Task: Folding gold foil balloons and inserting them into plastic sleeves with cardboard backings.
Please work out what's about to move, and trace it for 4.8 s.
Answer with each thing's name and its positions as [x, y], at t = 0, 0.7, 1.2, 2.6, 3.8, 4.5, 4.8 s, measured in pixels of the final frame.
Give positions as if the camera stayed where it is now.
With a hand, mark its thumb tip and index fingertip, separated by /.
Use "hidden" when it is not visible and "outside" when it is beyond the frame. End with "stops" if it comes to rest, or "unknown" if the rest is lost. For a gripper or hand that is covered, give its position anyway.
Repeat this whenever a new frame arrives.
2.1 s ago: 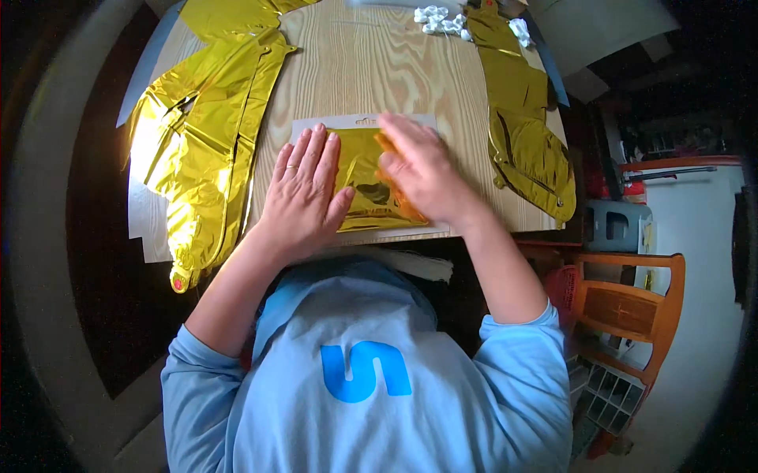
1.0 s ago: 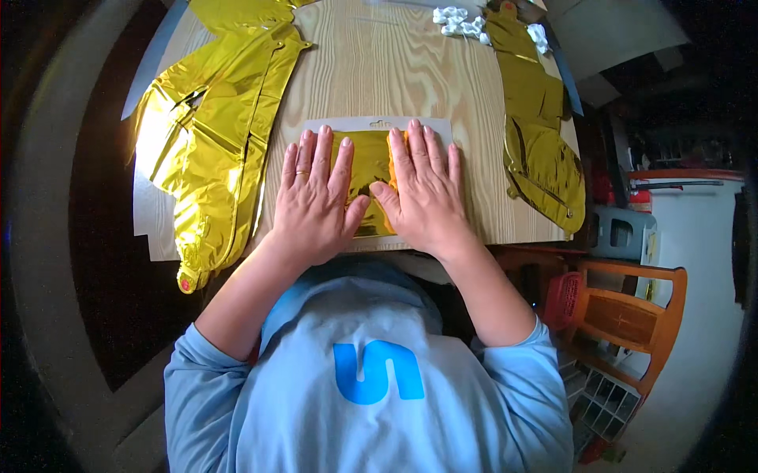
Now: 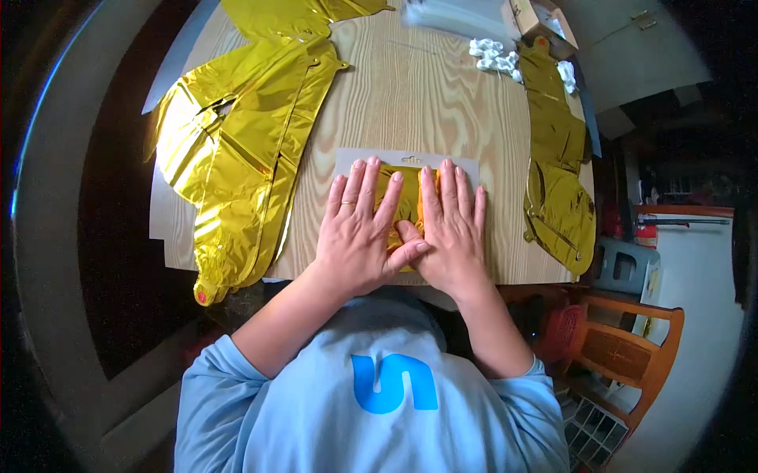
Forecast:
folded gold foil balloon: [405, 215] [413, 216] [405, 231] [410, 221] [416, 223] [407, 266] [489, 300]
cardboard backing card: [405, 215] [405, 215] [405, 233] [411, 218] [415, 225] [402, 264] [483, 292]
clear plastic sleeve with warning text: hidden hidden hidden [443, 12] [400, 98] [394, 160] [397, 177]
left hand: [423, 247]/[396, 177] [321, 172]/[339, 144] [387, 242]/[380, 185] [396, 262]/[378, 190] [327, 81]/[341, 57] [354, 172]/[355, 164] [360, 186]/[361, 180]
right hand: [402, 223]/[431, 167] [422, 217]/[445, 166] [433, 223]/[445, 171] [472, 8]/[482, 14] [428, 197]/[439, 166] [431, 300]/[422, 281] [488, 326]/[485, 316]

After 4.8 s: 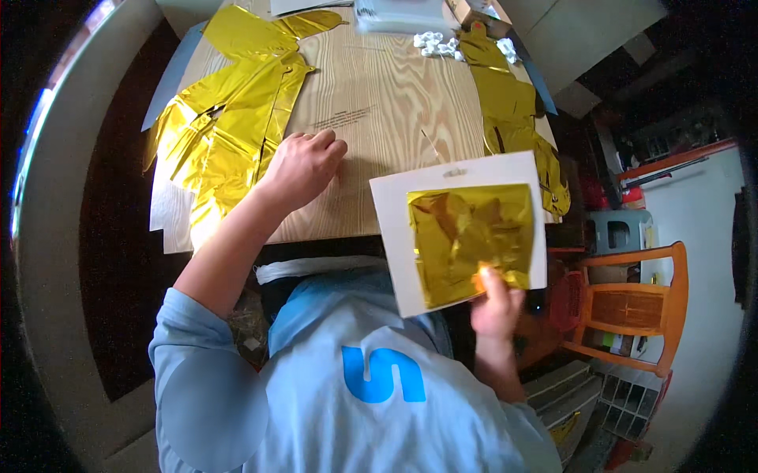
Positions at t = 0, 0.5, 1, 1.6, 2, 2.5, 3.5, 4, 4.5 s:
folded gold foil balloon: [471, 242] [413, 223] [394, 220] [377, 230] [360, 279] [379, 298] [387, 238] [385, 225] [387, 211]
cardboard backing card: [462, 233] [406, 220] [386, 216] [369, 225] [354, 272] [372, 287] [382, 241] [381, 229] [383, 211]
clear plastic sleeve with warning text: [365, 148] [367, 152] [366, 160] [365, 182] [353, 252] [372, 289] [382, 245] [381, 234] [383, 215]
left hand: [335, 161]/[335, 155] [348, 179]/[347, 170] [361, 186]/[355, 175] [314, 201]/[298, 170] [308, 238]/[320, 218] [319, 316]/[336, 299] [334, 322]/[310, 252] [340, 286]/[310, 235] [345, 272]/[319, 227]
right hand: [477, 267]/[472, 260] [433, 245]/[432, 235] [405, 242]/[404, 227] [399, 254]/[393, 241] [460, 287]/[411, 264] [451, 276]/[430, 275] [436, 298]/[460, 237] [426, 292]/[461, 230] [428, 271]/[423, 256]

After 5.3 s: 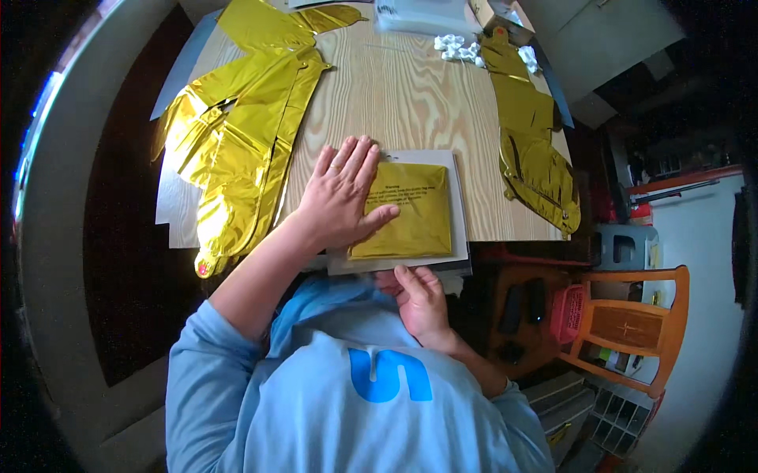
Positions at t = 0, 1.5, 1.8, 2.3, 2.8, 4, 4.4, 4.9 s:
folded gold foil balloon: [400, 210] [410, 217] [409, 218] [401, 217] [399, 203] [395, 192] [393, 194] [392, 198]
cardboard backing card: [393, 209] [401, 215] [402, 217] [398, 215] [395, 204] [394, 192] stops
clear plastic sleeve with warning text: [393, 214] [401, 219] [401, 222] [398, 220] [395, 209] [395, 198] stops
left hand: [393, 209]/[376, 146] [433, 212]/[416, 154] [425, 205]/[406, 147] [370, 209]/[355, 162] [348, 266]/[342, 221] [354, 245]/[352, 235] [356, 248]/[352, 238] [344, 260]/[339, 245]
right hand: [402, 265]/[389, 260] [393, 270]/[376, 273] [392, 271]/[376, 275] [395, 270]/[384, 268] [403, 260]/[386, 259] [371, 268]/[376, 223] [378, 272]/[385, 234] [436, 261]/[445, 250]

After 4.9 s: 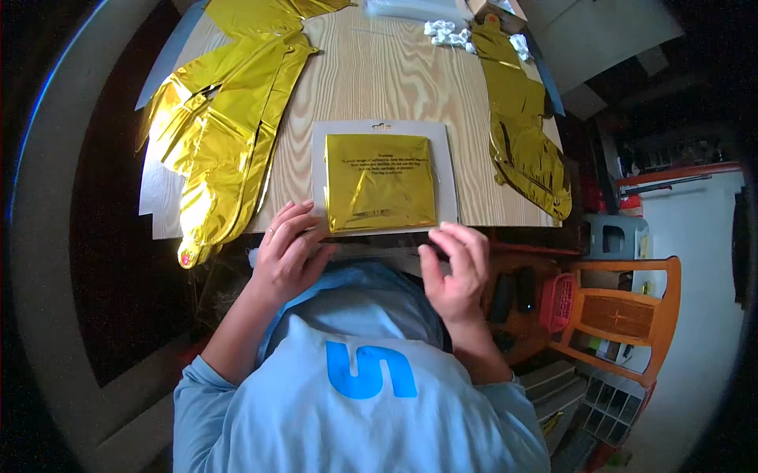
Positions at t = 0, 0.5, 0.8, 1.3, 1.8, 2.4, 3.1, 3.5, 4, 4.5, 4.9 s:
folded gold foil balloon: [379, 182] [381, 178] [386, 172] [386, 152] [380, 143] [393, 166] [379, 185] [386, 174] [387, 148] [381, 124] [378, 136]
cardboard backing card: [384, 177] [394, 176] [415, 172] [440, 158] [422, 130] [389, 92] [361, 77] stops
clear plastic sleeve with warning text: [384, 182] [394, 181] [418, 177] [447, 163] [428, 134] [392, 96] [361, 79] stops
left hand: [330, 248]/[324, 232] [363, 232]/[366, 197] [359, 221]/[364, 201] [356, 190]/[360, 178] [347, 159]/[351, 148] [344, 129]/[343, 120] [343, 142]/[342, 126] [367, 168]/[366, 124] [350, 145]/[356, 131] [344, 103]/[339, 100] [345, 103]/[333, 106]
right hand: [425, 247]/[434, 235] [433, 235]/[440, 224] [420, 242]/[426, 234] [399, 208]/[402, 186] [392, 188]/[396, 167] [407, 213]/[411, 192] [398, 236]/[398, 214] [405, 222]/[404, 203] [430, 157]/[444, 118] [438, 150]/[441, 141] [423, 147]/[427, 142]

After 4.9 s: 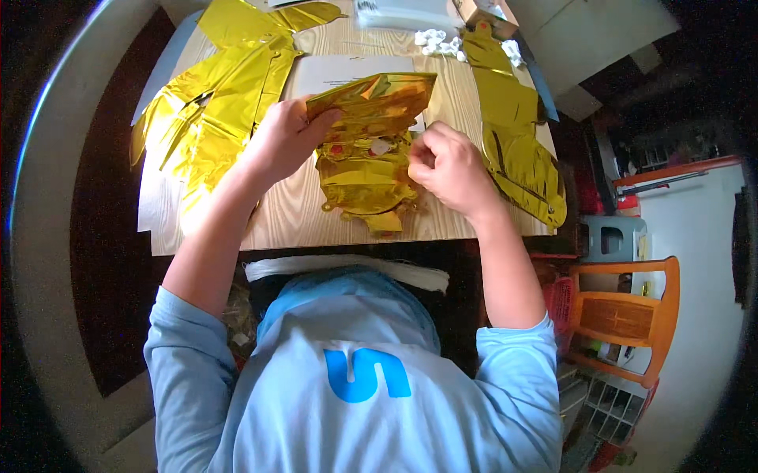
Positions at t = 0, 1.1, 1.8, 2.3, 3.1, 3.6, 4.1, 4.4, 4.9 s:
folded gold foil balloon: [370, 147] [363, 172] [369, 167] [368, 171] [365, 198] [367, 194] [367, 194] [368, 193] [374, 193]
left hand: [335, 115]/[324, 117] [341, 134]/[321, 142] [345, 149]/[340, 141] [343, 163]/[345, 153] [330, 227]/[352, 197] [335, 154]/[332, 134] [329, 154]/[334, 136] [328, 151]/[334, 133] [338, 144]/[344, 129]
right hand: [415, 157]/[418, 152] [396, 244]/[380, 218] [406, 197]/[401, 188] [393, 169]/[417, 158] [378, 189]/[391, 146] unknown

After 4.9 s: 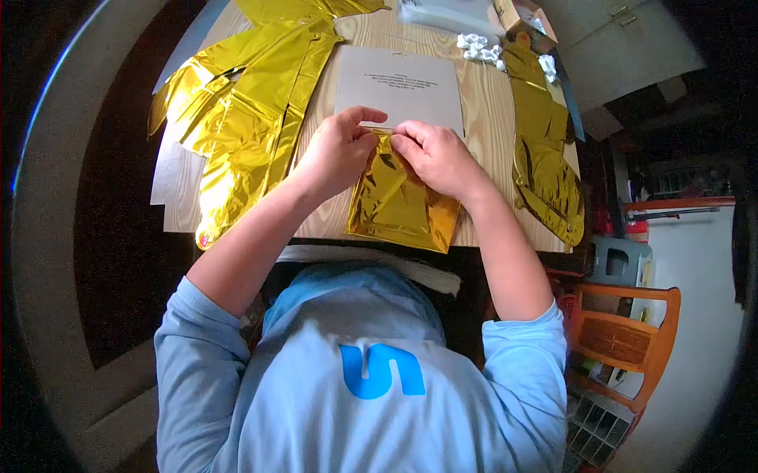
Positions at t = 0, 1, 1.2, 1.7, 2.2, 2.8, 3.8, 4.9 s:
left hand: [374, 138]/[381, 123] [363, 132]/[366, 115] [360, 130]/[363, 114] [357, 126]/[358, 110] [356, 126]/[358, 112] [357, 128]/[360, 115] [364, 129]/[362, 113] [417, 204]/[403, 154]
right hand: [394, 138]/[399, 141] [413, 154]/[418, 165] [434, 160]/[436, 172] [465, 152]/[444, 150] [454, 155]/[443, 147] [454, 156]/[450, 157] [449, 139]/[442, 153] [442, 150]/[454, 157]

